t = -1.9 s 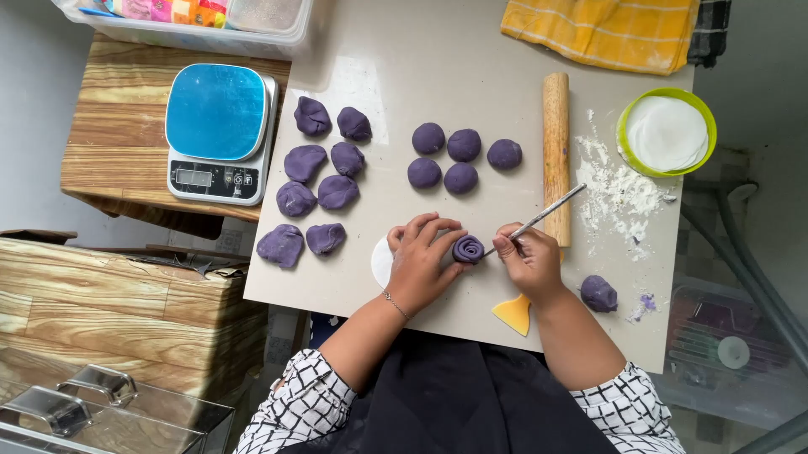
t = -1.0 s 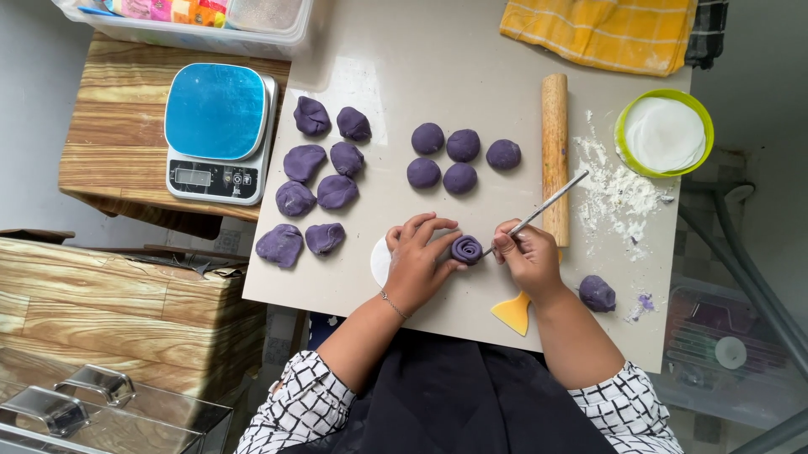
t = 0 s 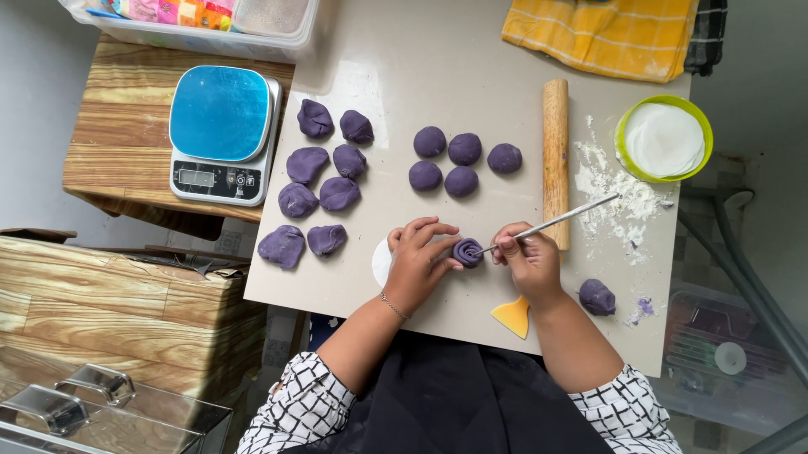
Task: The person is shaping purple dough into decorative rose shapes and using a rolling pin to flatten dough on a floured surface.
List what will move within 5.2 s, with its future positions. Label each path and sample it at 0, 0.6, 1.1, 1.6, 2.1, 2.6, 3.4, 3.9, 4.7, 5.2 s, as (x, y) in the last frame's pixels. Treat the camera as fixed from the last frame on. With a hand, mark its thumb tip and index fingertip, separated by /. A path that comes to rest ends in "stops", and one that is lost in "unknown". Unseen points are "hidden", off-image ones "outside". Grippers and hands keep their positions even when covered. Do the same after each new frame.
thin metal sculpting tool: (550, 223) (544, 227) (542, 234) (544, 232) (543, 236) (542, 236) (549, 236) (516, 249) (514, 238) (514, 238)
white paper circle: (384, 262) (384, 262) (384, 262) (384, 262) (384, 262) (384, 262) (384, 262) (384, 262) (384, 262) (413, 265)
left hand: (465, 261)/(457, 240) (465, 263)/(460, 242) (466, 266)/(460, 243) (468, 267)/(460, 244) (468, 266)/(460, 243) (469, 268)/(461, 243) (466, 271)/(464, 239) (473, 261)/(462, 236) (431, 257)/(444, 246) (424, 288)/(411, 252)
right hand: (501, 234)/(495, 245) (491, 242)/(487, 253) (487, 244)/(485, 255) (493, 244)/(489, 257) (491, 245)/(486, 258) (490, 247)/(488, 258) (500, 238)/(495, 246) (508, 225)/(510, 228) (526, 240)/(518, 219) (530, 310)/(529, 295)

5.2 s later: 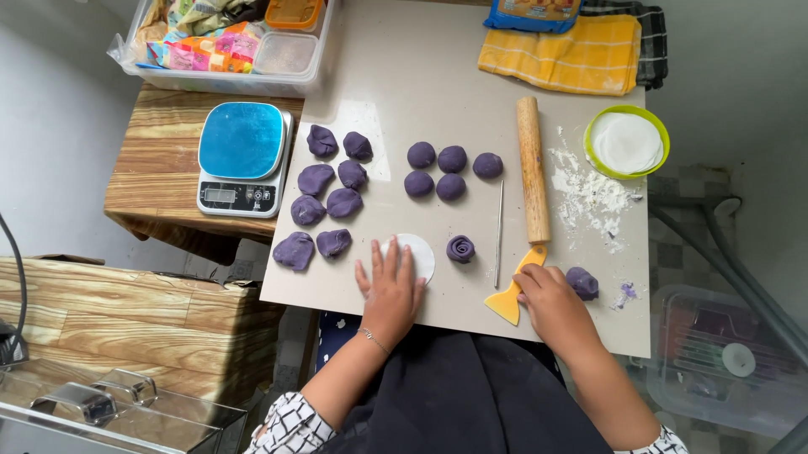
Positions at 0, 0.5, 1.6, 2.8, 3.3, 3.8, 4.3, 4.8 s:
yellow plastic scraper: (515, 289) (509, 302) (501, 266) (497, 245) (500, 244) (503, 222) (521, 244) (502, 281)
white paper circle: (410, 259) (388, 251) stops
left hand: (421, 279)/(408, 248) (459, 268)/(460, 227) (456, 262)/(462, 228) (456, 259)/(461, 227) (454, 259)/(460, 228) (455, 260)/(460, 229) (463, 261)/(457, 224) (454, 252)/(454, 228)
right hand: (520, 296)/(518, 283) (518, 302)/(513, 293) (513, 256)/(508, 266) (524, 238)/(505, 243) (521, 231)/(509, 239) (497, 227)/(493, 234) (535, 245)/(528, 241) (512, 299)/(511, 283)

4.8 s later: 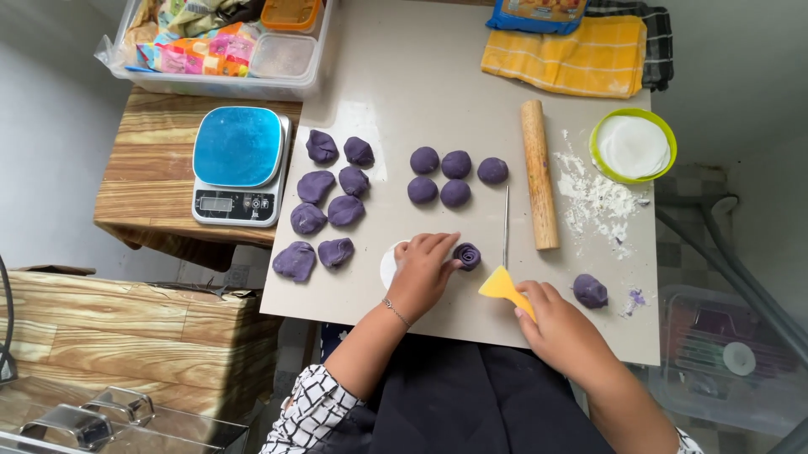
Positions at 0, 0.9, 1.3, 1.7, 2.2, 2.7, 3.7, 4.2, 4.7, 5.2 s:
purple dough rose: (467, 257) (467, 256) (465, 255) (459, 249) (412, 267) (402, 268) (406, 265) (408, 266) (416, 270) (415, 271)
yellow plastic scraper: (509, 291) (505, 288) (487, 276) (479, 269) (436, 282) (427, 282) (430, 276) (434, 266) (459, 249) (452, 258)
left hand: (458, 262)/(458, 237) (467, 271)/(461, 240) (457, 267)/(458, 241) (452, 261)/(450, 235) (406, 280)/(404, 251) (397, 280)/(395, 253) (399, 283)/(396, 251) (398, 284)/(396, 250) (402, 284)/(400, 252) (428, 294)/(395, 254)
right hand: (520, 311)/(518, 293) (517, 303)/(510, 289) (498, 289)/(495, 275) (485, 281)/(482, 267) (445, 294)/(439, 280) (434, 294)/(430, 279) (439, 284)/(434, 271) (446, 275)/(440, 262) (467, 267)/(467, 245) (445, 263)/(444, 267)

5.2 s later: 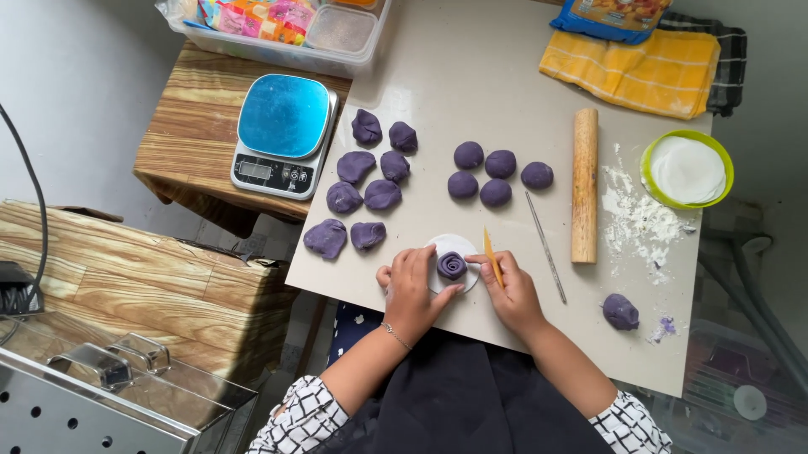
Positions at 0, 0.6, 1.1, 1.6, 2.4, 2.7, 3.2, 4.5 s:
purple dough rose: (452, 266) (449, 263) (449, 263) (439, 257) (424, 229) (423, 228) (422, 217) (425, 211)
yellow plastic scraper: (492, 259) (484, 260) (498, 265) (505, 267) (502, 261) (501, 255) (506, 220) (584, 308)
white paper circle: (451, 264) (450, 263) (450, 265) (439, 260) (423, 233) (422, 232) (421, 222) (423, 215)
left hand: (461, 291)/(434, 247) (459, 278)/(440, 260) (442, 288)/(429, 274) (464, 318)/(439, 280) (457, 309)/(428, 267) (457, 302)/(427, 259) (454, 289)/(424, 248) (448, 279)/(431, 248)
right hand: (485, 263)/(481, 267) (478, 269)/(478, 273) (491, 267)/(487, 273) (494, 271)/(501, 282) (496, 265)/(490, 273) (492, 271)/(504, 252) (507, 228)/(509, 217) (582, 335)/(593, 315)

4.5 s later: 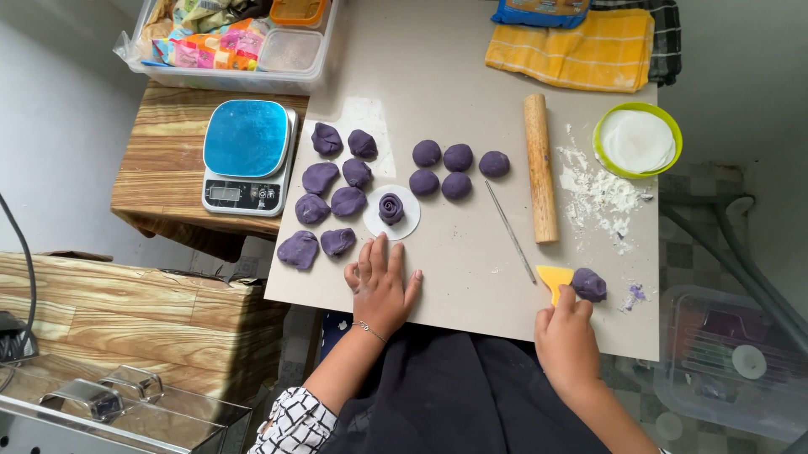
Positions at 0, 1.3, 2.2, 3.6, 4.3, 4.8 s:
purple dough ball: (456, 187) (453, 188) (455, 201) (459, 241) (460, 262) (472, 267)
left hand: (418, 274)/(399, 245) (459, 287)/(457, 253) (457, 281)/(452, 244) (456, 277)/(443, 239) (460, 280)/(458, 244) (472, 280)/(473, 250)
right hand: (553, 311)/(562, 291) (453, 200)/(463, 174) (436, 211)/(458, 179) (448, 258)/(453, 224) (541, 315)/(546, 285) (538, 295)/(538, 279)

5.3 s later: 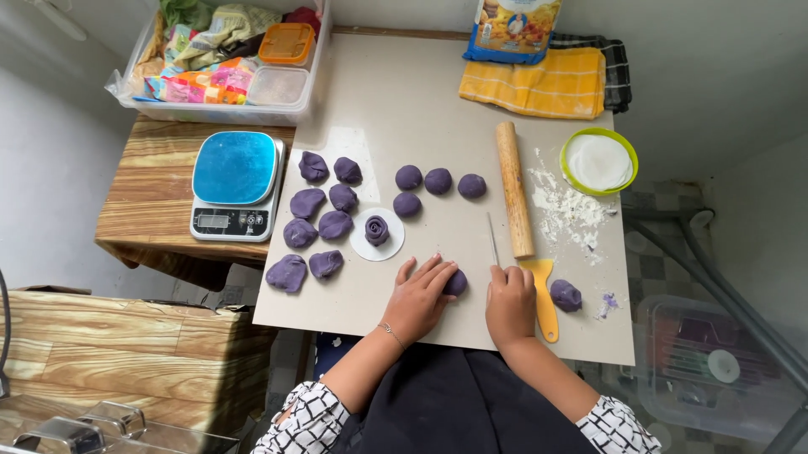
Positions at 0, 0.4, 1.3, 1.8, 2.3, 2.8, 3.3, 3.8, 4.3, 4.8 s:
thin metal sculpting tool: (495, 252) (506, 228) stops
wooden rolling pin: (514, 189) (515, 192) (512, 211) (498, 227) (498, 221) (511, 230) (503, 251) (466, 288) (455, 291) (457, 273)
left hand: (456, 298)/(455, 267) (455, 298)/(454, 267) (455, 299)/(448, 268) (456, 298)/(450, 266) (456, 298)/(450, 267) (453, 298)/(448, 267) (452, 296)/(451, 268) (445, 289)/(432, 260) (449, 282)/(438, 248) (438, 252)/(430, 222)
right hand: (500, 281)/(496, 271) (506, 259)/(515, 248) (516, 278)/(512, 267) (503, 280)/(507, 267) (511, 269)/(515, 255) (502, 286)/(515, 254) (498, 291)/(496, 273) (487, 303)/(477, 277) (472, 278)/(479, 244) (474, 244)/(484, 212)

